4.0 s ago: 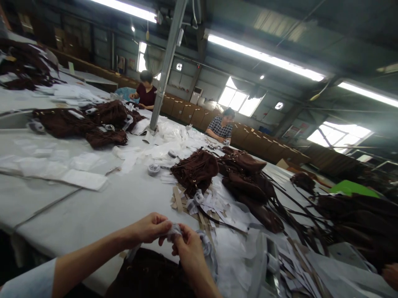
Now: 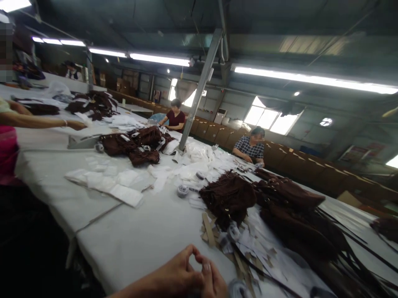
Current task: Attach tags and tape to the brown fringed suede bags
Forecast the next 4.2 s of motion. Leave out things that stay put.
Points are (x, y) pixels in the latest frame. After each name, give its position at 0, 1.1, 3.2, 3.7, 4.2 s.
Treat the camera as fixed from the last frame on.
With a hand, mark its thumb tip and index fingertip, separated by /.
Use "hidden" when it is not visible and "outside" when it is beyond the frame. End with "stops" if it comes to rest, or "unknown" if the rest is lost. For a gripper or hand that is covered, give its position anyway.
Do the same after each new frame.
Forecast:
coiled strap wrapped in tissue: hidden (203, 297) hidden hidden (195, 280)
left hand: (205, 272)/(200, 258) (203, 287)/(206, 296) unknown

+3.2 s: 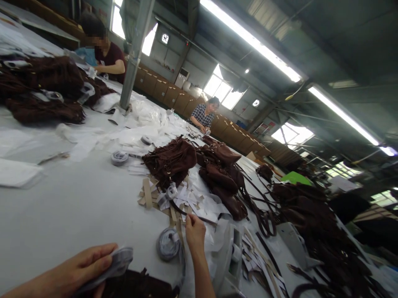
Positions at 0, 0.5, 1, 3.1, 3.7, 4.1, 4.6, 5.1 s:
coiled strap wrapped in tissue: hidden hidden (118, 246) (121, 257) (119, 245) (121, 251) (124, 259) (122, 264)
small cardboard strip: hidden hidden (213, 214) (127, 269) (123, 256) (122, 252) (122, 247) (120, 250)
right hand: (189, 214)/(186, 214) (187, 202)/(186, 205) (212, 212)/(212, 209) (132, 278)/(122, 281) (131, 254)/(125, 280) (127, 259)/(114, 267) (128, 268)/(140, 246) (127, 273)/(116, 274)

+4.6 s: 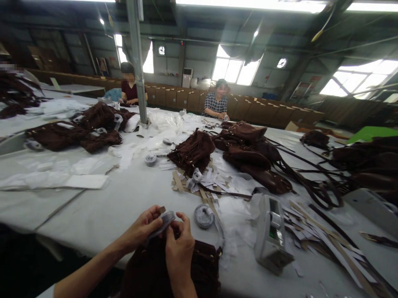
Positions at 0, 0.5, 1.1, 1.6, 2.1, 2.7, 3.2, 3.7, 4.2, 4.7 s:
coiled strap wrapped in tissue: (167, 219) (166, 222) (162, 219) (159, 232) (158, 231) (154, 233) (161, 235) (162, 231) (163, 232) (151, 236)
small cardboard strip: (163, 212) (162, 213) (161, 227) (163, 220) (164, 219) (164, 220) (167, 225) (166, 225) (164, 227) (161, 225)
left hand: (164, 219)/(165, 215) (164, 222)/(168, 221) (162, 218)/(163, 222) (165, 233)/(165, 234) (163, 233)/(167, 233) (161, 218)/(156, 225) (166, 217)/(160, 229) (161, 234)/(171, 229) (163, 232)/(164, 235) (160, 224)/(160, 233)
right hand: (171, 225)/(177, 213) (170, 228)/(164, 229) (162, 253)/(161, 231) (169, 226)/(163, 227) (171, 224)/(172, 215) (168, 232)/(164, 221) (167, 235)/(168, 230) (170, 235)/(166, 224) (171, 225)/(164, 228) (170, 230)/(159, 225)

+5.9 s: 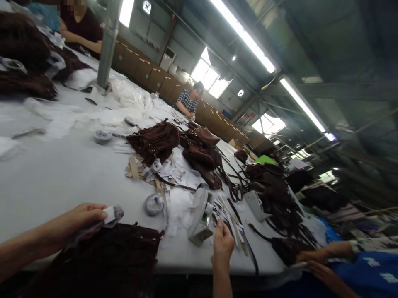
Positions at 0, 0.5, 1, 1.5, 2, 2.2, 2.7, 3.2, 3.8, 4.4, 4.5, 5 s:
coiled strap wrapped in tissue: (114, 214) (115, 214) (116, 213) (117, 212) (120, 213) (119, 212) (115, 209) (113, 207) (108, 204) (104, 191) (107, 188) (109, 185)
brown fringed suede bag: (109, 263) (109, 263) (109, 263) (109, 263) (109, 263) (109, 263) (109, 263) (109, 263) (109, 263) (109, 263) (98, 263) (103, 269)
small cardboard strip: (109, 214) (110, 214) (111, 214) (111, 213) (112, 216) (110, 214) (106, 213) (106, 213) (104, 209) (99, 196) (101, 192) hidden
piece of clear tape: hidden (210, 221) (206, 242) (139, 235) (115, 219) hidden hidden hidden hidden hidden hidden hidden
right hand: (217, 219)/(213, 218) (210, 224)/(208, 226) (205, 237)/(201, 241) (145, 240)/(141, 243) (114, 221)/(110, 230) (113, 219)/(111, 225) (111, 217)/(110, 215) (113, 213)/(112, 213) (83, 238)/(106, 208) (117, 227)/(128, 207) (142, 216)/(147, 208) (126, 240)/(126, 231)

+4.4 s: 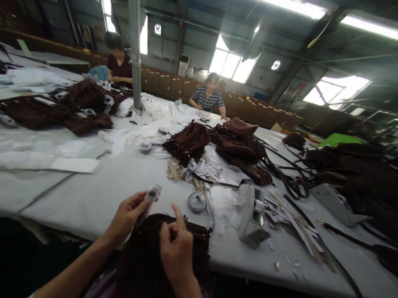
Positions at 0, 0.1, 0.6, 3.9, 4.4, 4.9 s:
coiled strap wrapped in tissue: (154, 194) (156, 191) (155, 186) stops
brown fringed suede bag: (159, 255) (158, 256) (162, 260) hidden (162, 228) (163, 245)
white tissue paper sheet: hidden hidden hidden (153, 165) (148, 164) (146, 239)
left hand: (152, 202)/(155, 197) (154, 195)/(157, 192) (160, 226)/(163, 247) (153, 159)/(149, 158) (149, 159)/(146, 158) (145, 229)/(157, 214)
right hand: (168, 223)/(174, 205) (187, 214)/(191, 208) (177, 236)/(177, 229) unknown

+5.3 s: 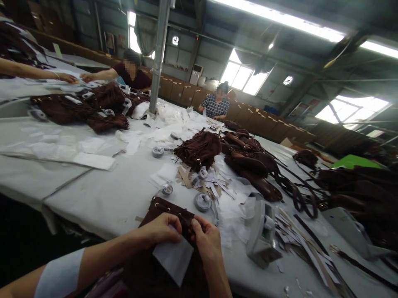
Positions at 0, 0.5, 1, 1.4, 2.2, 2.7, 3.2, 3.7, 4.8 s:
brown fringed suede bag: (173, 252) (170, 253) (169, 256) (170, 248) (170, 253) (168, 255) (167, 257) (167, 264) (168, 263)
white tissue paper sheet: (173, 257) (174, 238) (179, 238) (173, 232) (175, 238) (171, 238) (175, 242) (173, 247) (177, 223)
left hand: (179, 241)/(179, 236) (182, 214)/(180, 215) (181, 235)/(179, 218) (181, 228)/(176, 227) (180, 223)/(177, 230) (176, 231)/(174, 235) (174, 246)/(179, 233) (177, 234)/(178, 238) (176, 220)/(178, 221)
right hand: (193, 218)/(192, 215) (184, 228)/(186, 221) (189, 240)/(187, 239) (179, 235)/(178, 233) (184, 238)/(178, 242) (178, 227)/(176, 238) (179, 230)/(183, 245) (182, 227)/(182, 244) (183, 238)/(184, 226)

